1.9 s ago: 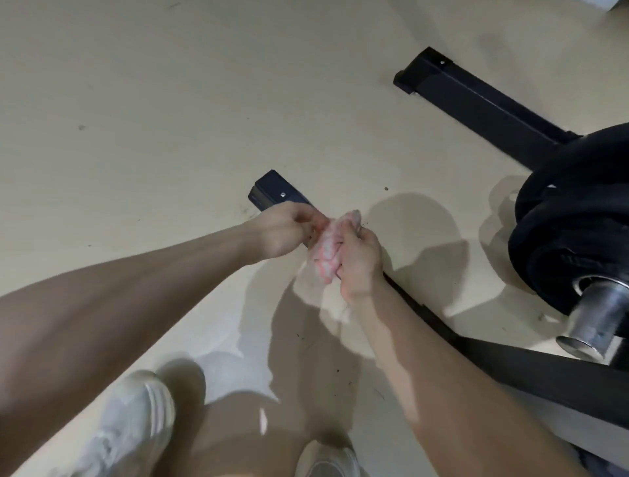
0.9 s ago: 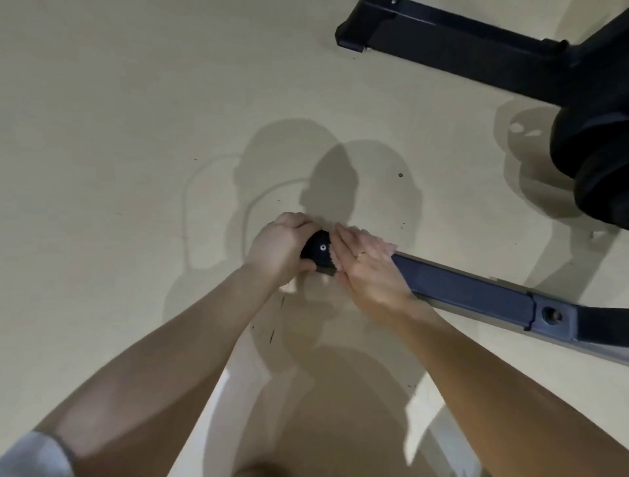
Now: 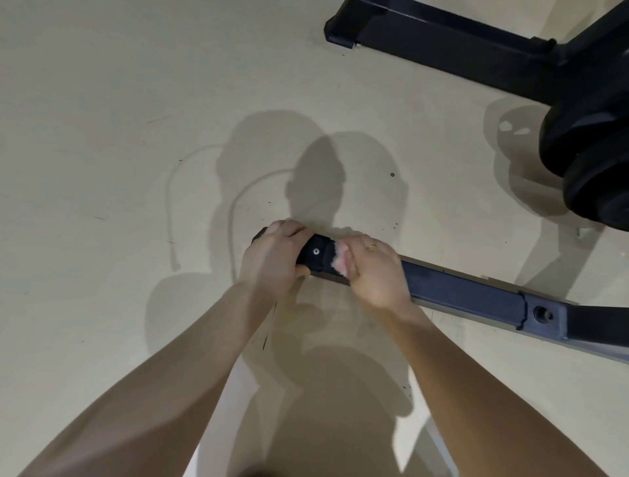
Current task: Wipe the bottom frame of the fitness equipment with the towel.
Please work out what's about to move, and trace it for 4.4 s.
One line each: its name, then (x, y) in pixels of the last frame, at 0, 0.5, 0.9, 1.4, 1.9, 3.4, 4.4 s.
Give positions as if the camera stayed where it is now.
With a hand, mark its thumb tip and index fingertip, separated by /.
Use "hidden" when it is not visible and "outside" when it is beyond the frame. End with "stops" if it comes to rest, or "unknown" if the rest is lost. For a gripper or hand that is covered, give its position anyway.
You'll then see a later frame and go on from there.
small pink towel: (354, 257) (379, 268) (409, 277) (458, 293) (453, 289) (466, 293) (503, 287)
left hand: (305, 265)/(313, 229) (301, 263)/(313, 229) (301, 260)/(313, 226) (313, 272)/(341, 225) (345, 283)/(343, 235) (326, 271)/(333, 223) (428, 290)/(436, 251)
right hand: (354, 249)/(347, 247) (369, 285)/(379, 256) (409, 306)/(409, 271) (453, 324)/(459, 278) (436, 292)/(455, 271) (449, 313)/(464, 276) (498, 285)/(484, 289)

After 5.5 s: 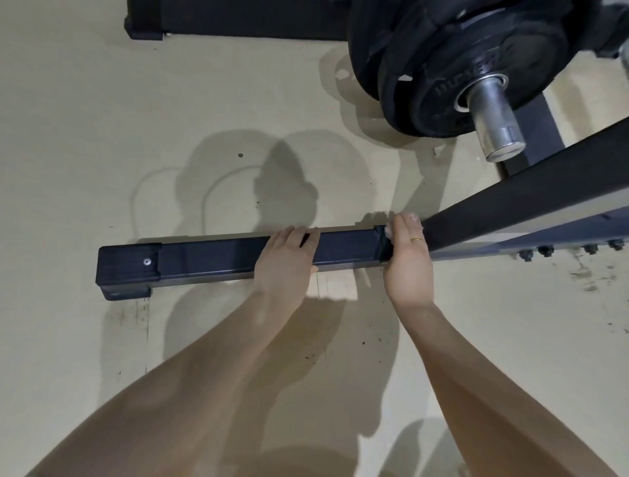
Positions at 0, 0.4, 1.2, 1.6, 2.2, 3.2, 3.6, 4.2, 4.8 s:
small pink towel: (402, 223) (408, 242) (606, 155) (608, 197) (491, 239) (528, 231) (476, 289) (423, 259) (512, 234)
left hand: (312, 253)/(314, 214) (314, 254)/(315, 215) (431, 209)/(463, 161) (516, 209)/(571, 149) (459, 244)/(445, 195) (430, 287)/(410, 256) (383, 277)/(387, 230) (342, 282)/(361, 235) (457, 309)/(475, 268)
right hand: (410, 258)/(399, 218) (393, 277)/(382, 244) (615, 201)/(575, 173) (624, 221)/(558, 203) (485, 251)/(477, 220) (526, 256)/(525, 220) (466, 285)/(472, 283) (404, 264)/(410, 246) (505, 259)/(486, 225)

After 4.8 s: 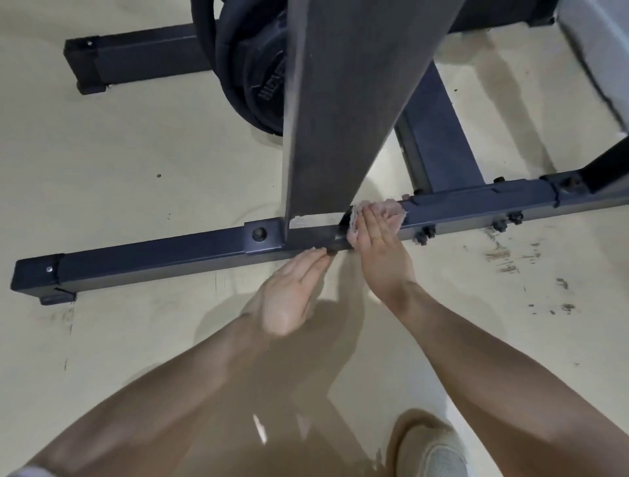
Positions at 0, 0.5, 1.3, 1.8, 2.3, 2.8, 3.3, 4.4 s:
small pink towel: (375, 219) (391, 212) (408, 211) (456, 214) (465, 204) (489, 205) (481, 201) (506, 207)
left hand: (299, 293)/(324, 254) (355, 254)/(363, 213) (358, 244)/(366, 217) (379, 252)/(387, 219) (401, 230)/(414, 202) (408, 224)/(398, 215) (418, 219)/(406, 208) (419, 220)/(409, 182)
right hand: (370, 244)/(353, 213) (405, 222)/(386, 194) (432, 233)/(407, 206) (473, 228)/(462, 190) (492, 219)/(482, 175) (482, 224)/(468, 192) (487, 217)/(467, 187) (530, 216)/(497, 191)

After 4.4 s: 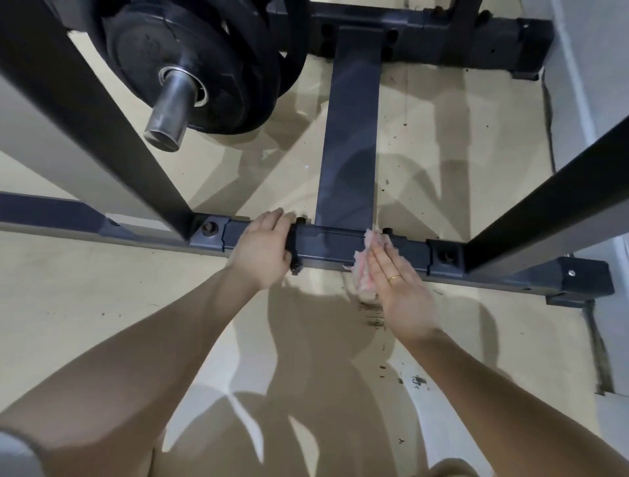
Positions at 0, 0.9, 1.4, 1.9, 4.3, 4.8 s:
small pink towel: (374, 262) (373, 280) (439, 262) (568, 258) (558, 277) (525, 262)
left hand: (282, 249)/(289, 208) (320, 263)/(335, 217) (356, 282)/(389, 251) (429, 275)/(456, 241) (434, 275)/(451, 237) (424, 289)/(461, 252)
right hand: (390, 277)/(372, 242) (404, 291)/(363, 263) (422, 282)/(416, 248) (584, 277)/(570, 249) (558, 281)/(559, 278) (536, 269)/(521, 263)

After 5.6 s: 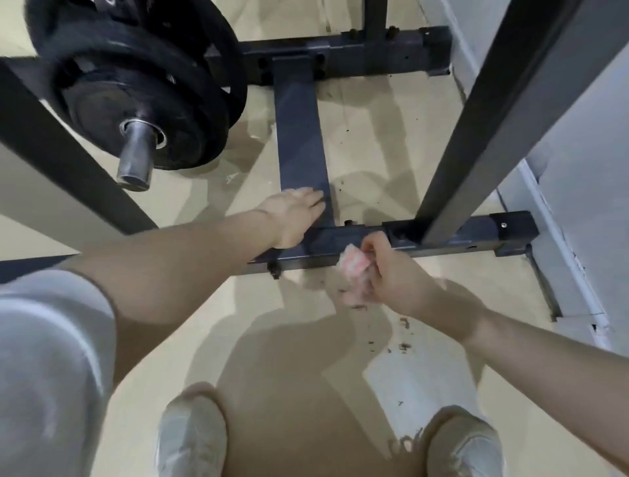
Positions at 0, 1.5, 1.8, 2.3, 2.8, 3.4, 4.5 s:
small pink towel: (356, 270) (308, 178) (300, 200) (303, 170) (308, 157) (308, 146) (287, 90)
left hand: (303, 225)/(324, 194) (290, 245)/(272, 228) (289, 245)/(272, 227) (293, 215)/(268, 223) (293, 188)/(281, 162) (296, 188)/(281, 141) (302, 145)/(282, 107)
right hand: (365, 265)/(359, 253) (323, 189)/(304, 166) (305, 207)/(290, 191) (307, 173)/(294, 165) (312, 172)/(306, 171) (319, 158)/(299, 140) (298, 99)/(276, 88)

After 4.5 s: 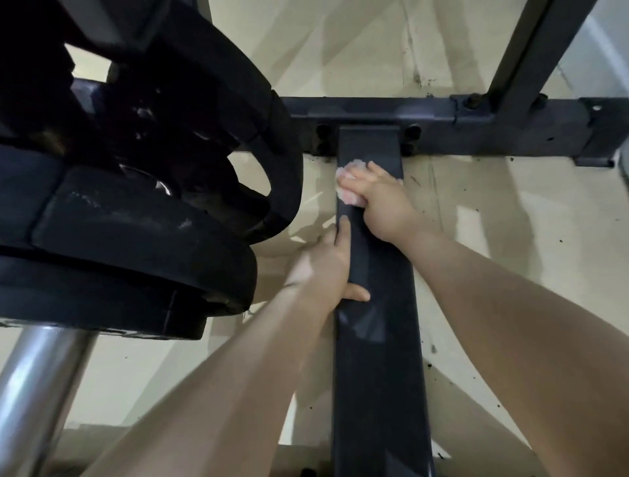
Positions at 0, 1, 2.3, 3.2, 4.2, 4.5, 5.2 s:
small pink towel: (354, 183) (368, 177) (352, 312) (369, 377) (342, 450) (331, 377) (331, 236)
left hand: (370, 289)/(344, 215) (368, 293)/(347, 214) (348, 345)/(343, 302) (303, 452)/(333, 405) (300, 460)/(303, 392) (284, 434)/(294, 390) (343, 365)/(344, 339)
right hand: (369, 199)/(336, 178) (381, 188)/(353, 180) (366, 330)/(333, 293) (395, 407)/(352, 366) outside/(318, 438) (318, 400)/(322, 393) (325, 236)/(326, 226)

